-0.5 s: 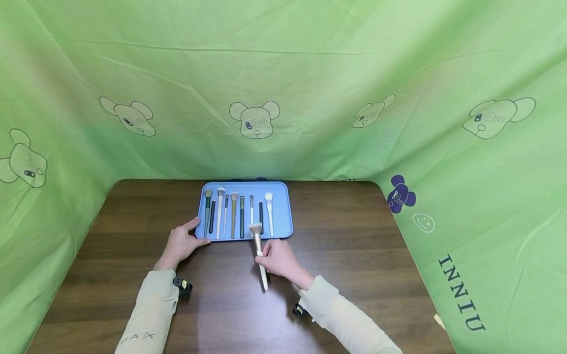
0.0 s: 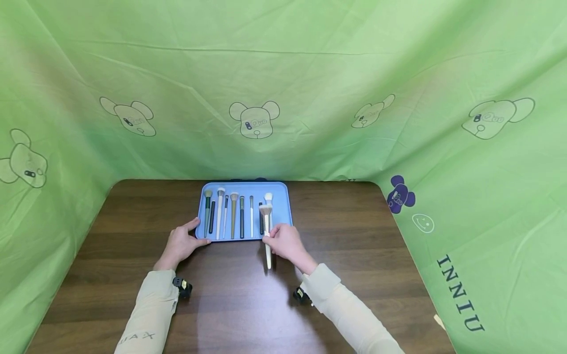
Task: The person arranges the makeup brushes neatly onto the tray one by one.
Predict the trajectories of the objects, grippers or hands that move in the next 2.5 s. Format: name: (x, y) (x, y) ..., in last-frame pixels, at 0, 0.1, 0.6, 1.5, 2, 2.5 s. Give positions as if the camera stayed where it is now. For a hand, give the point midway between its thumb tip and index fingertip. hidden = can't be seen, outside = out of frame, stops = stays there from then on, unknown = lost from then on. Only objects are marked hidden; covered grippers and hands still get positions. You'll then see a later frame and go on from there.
large cream-handled makeup brush: (267, 237) (268, 233) (276, 216) (280, 209) (281, 211) hidden
right hand: (272, 240) (274, 236) (282, 219) (287, 213) (288, 216) unknown

